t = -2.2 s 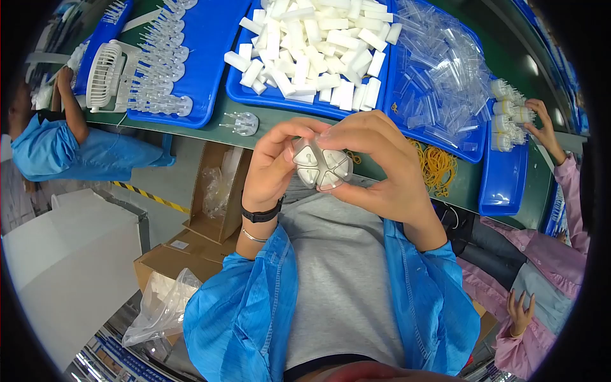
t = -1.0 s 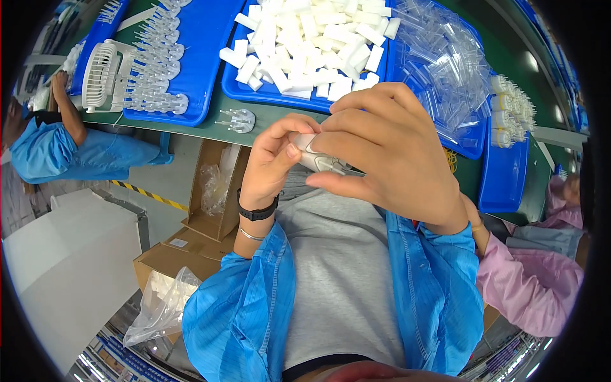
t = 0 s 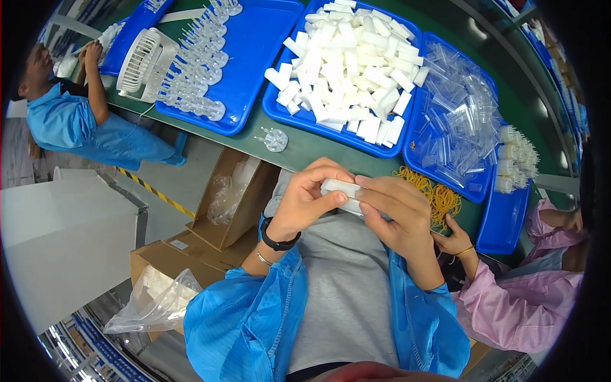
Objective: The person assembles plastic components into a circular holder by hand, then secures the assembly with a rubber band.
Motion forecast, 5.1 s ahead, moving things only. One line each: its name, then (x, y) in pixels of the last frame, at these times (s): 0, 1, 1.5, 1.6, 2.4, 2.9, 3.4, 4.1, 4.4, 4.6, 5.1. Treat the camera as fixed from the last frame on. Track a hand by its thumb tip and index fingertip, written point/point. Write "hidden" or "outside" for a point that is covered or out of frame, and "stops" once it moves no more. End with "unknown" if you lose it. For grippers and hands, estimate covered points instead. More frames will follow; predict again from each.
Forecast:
round pronged holder with white wedge inserts: (344, 196) (364, 193) (364, 201) (363, 201) (365, 196) (364, 195) (364, 196) (362, 199) (363, 198) (365, 197) (330, 185)
left hand: (347, 196)/(353, 181) (349, 190)/(354, 168) (345, 201)/(349, 184) (346, 202)/(349, 184) (349, 192)/(351, 174) (346, 196)/(342, 177) (352, 197)/(357, 179) (347, 197)/(350, 183) (352, 191)/(351, 185) (354, 189)/(352, 185) (313, 171)/(314, 165)
right hand: (364, 205)/(366, 195) (383, 196)/(387, 188) (379, 213)/(385, 202) (379, 212)/(385, 201) (380, 209)/(389, 200) (370, 212)/(382, 189) (370, 215)/(382, 198) (368, 205)/(380, 190) (368, 204)/(381, 190) (370, 204)/(382, 188) (480, 190)/(483, 181)

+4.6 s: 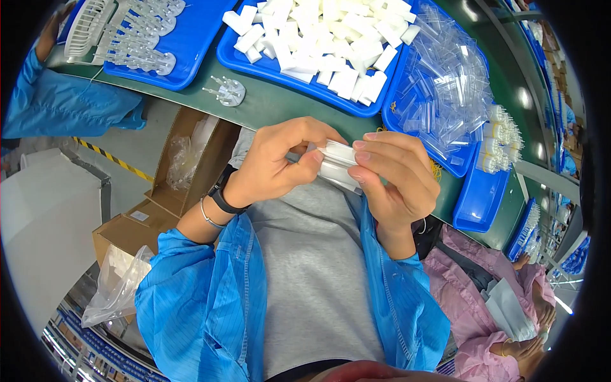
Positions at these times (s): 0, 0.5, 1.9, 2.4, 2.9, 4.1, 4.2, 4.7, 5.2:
round pronged holder with white wedge inserts: (337, 163) (294, 147) (320, 138) (317, 137) (313, 134) (274, 115) (276, 116) (284, 125) (306, 134)
clear plastic sleeve: hidden (468, 157) (333, 132) (331, 129) (323, 119) hidden hidden hidden hidden
clear plastic sleeve: hidden hidden hidden hidden hidden (371, 135) (376, 134) (366, 135) (394, 136)
left hand: (323, 152)/(322, 148) (273, 129)/(275, 123) (296, 142)/(296, 130) (299, 136)/(301, 125) (273, 126)/(289, 116) (225, 114)/(256, 91) (229, 114)/(259, 92) (237, 120)/(264, 90) (266, 132)/(286, 109)
right hand: (344, 172)/(361, 154) (478, 169)/(482, 160) (339, 156)/(343, 134) (333, 154)/(327, 130) (323, 178)/(341, 160) (371, 148)/(378, 122) (373, 145)/(383, 119) (357, 145)/(367, 133) (401, 162)/(420, 129)

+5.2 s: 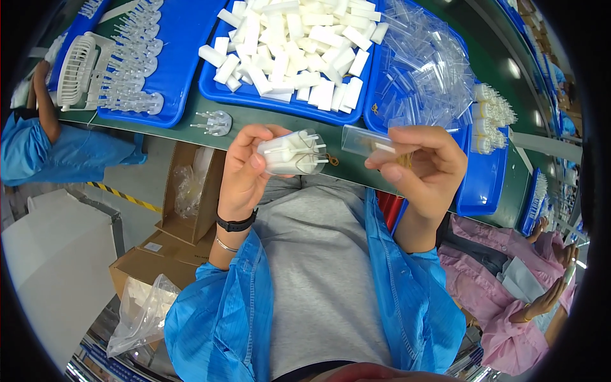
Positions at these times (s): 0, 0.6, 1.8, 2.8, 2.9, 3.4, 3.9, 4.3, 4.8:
clear plastic sleeve: (368, 143) (336, 155) (321, 159) (333, 153) (332, 153) (325, 154) (327, 154) (328, 152) (315, 143)
left hand: (253, 159)/(270, 132) (270, 161)/(277, 138) (289, 168)/(290, 140) (298, 165)/(298, 145) (298, 164)/(301, 146) (300, 162)/(301, 146) (299, 161)/(299, 140) (300, 161)/(291, 136) (283, 157)/(283, 125)
right hand: (379, 166)/(392, 131) (339, 174)/(346, 139) (314, 175)/(316, 137) (333, 168)/(348, 141) (335, 167)/(349, 139) (331, 167)/(344, 142) (334, 166)/(346, 145) (338, 166)/(341, 136) (328, 154)/(325, 124)

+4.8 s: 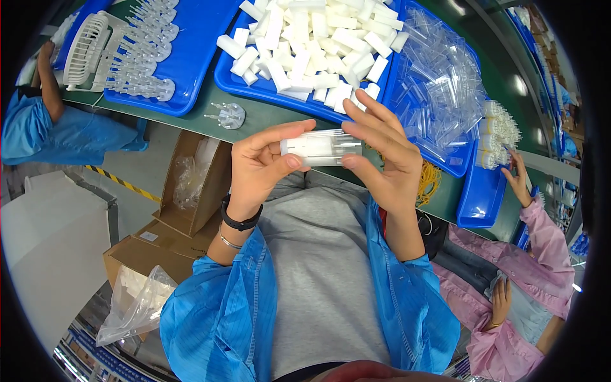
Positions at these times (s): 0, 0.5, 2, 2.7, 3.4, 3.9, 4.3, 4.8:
round pronged holder with white wedge inserts: (313, 149) (319, 156) (305, 162) (305, 168) (311, 176) (310, 174) (304, 166) (305, 169)
clear plastic sleeve: (333, 145) (322, 150) hidden hidden hidden hidden hidden hidden
left hand: (298, 157)/(301, 125) (293, 154)/(308, 121) (301, 182)/(303, 118) (305, 190)/(310, 122) (304, 192)/(317, 131) (308, 194)/(318, 130) (308, 191)/(314, 126) (307, 191)/(313, 128)
right hand: (344, 158)/(345, 127) (346, 163)/(338, 133) (347, 169)/(351, 162) (362, 165)/(360, 149) (338, 159)/(339, 141) (334, 165)/(340, 139) (330, 167)/(335, 141) (328, 169)/(334, 147)

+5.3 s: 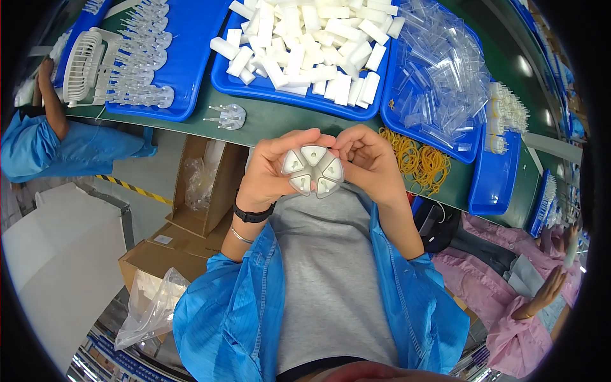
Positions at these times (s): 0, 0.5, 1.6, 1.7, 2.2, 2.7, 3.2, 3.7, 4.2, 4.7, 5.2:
round pronged holder with white wedge inserts: (312, 171) (311, 173) (342, 152) (338, 146) (342, 134) (315, 118) (317, 143) (330, 161) (330, 143) (326, 141) (333, 147)
yellow rubber band: hidden hidden (354, 152) (348, 152) (367, 127) (319, 131) (317, 139) (343, 155) (348, 136) (344, 135) (348, 141)
left hand: (313, 193)/(315, 128) (311, 195)/(317, 130) (320, 174)/(328, 124) (319, 167)/(324, 117) (333, 152)/(327, 102) (306, 134)/(309, 98) (319, 158)/(307, 118) (325, 169)/(323, 150) (315, 154)/(311, 106) (314, 151)/(313, 108) (316, 156)/(318, 116)
right hand: (333, 167)/(335, 144) (333, 166)/(339, 143) (349, 189)/(344, 122) (347, 185)/(337, 136) (355, 158)/(352, 129) (355, 147)/(374, 143) (388, 168)/(365, 90) (339, 177)/(335, 131) (362, 155)/(366, 105) (357, 157)/(356, 116) (374, 146)/(361, 112)

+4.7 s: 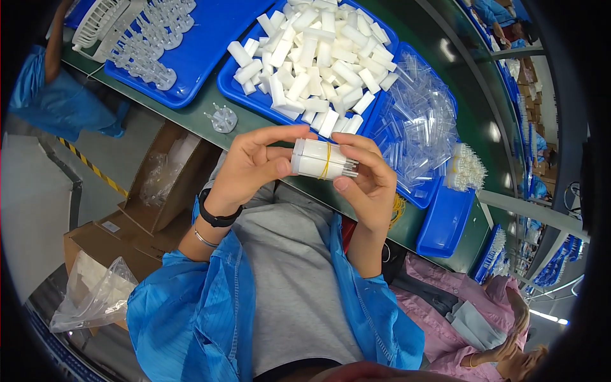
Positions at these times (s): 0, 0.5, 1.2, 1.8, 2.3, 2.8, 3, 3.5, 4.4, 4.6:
round pronged holder with white wedge inserts: (320, 159) (323, 166) (318, 162) (473, 213) hidden hidden hidden hidden (477, 199) (477, 199)
yellow rubber band: (327, 160) (329, 167) (314, 162) (468, 212) hidden hidden hidden hidden hidden hidden
clear round pronged holder: (223, 119) (223, 119) (223, 119) (223, 119) (223, 119) (223, 119) (223, 119) (214, 128) (276, 125) (273, 124)
white foam wedge: hidden hidden hidden hidden hidden hidden hidden (315, 103) (371, 141) (371, 145)
left hand: (297, 168)/(305, 131) (298, 173)/(308, 139) (288, 161)/(300, 132) (266, 196)/(292, 161) (267, 201)/(290, 157) (209, 134)/(180, 100) (236, 135)/(212, 103) (226, 139)/(218, 122) (258, 127)/(277, 103) (256, 124)/(272, 103)
right hand: (333, 182)/(342, 146) (350, 175)/(345, 145) (322, 194)/(343, 152) (462, 207)/(475, 213) (447, 193)/(468, 188) (467, 202)/(485, 202) (465, 188)/(484, 186) (322, 115)/(320, 100) (360, 149)/(374, 132) (364, 152)/(378, 139)

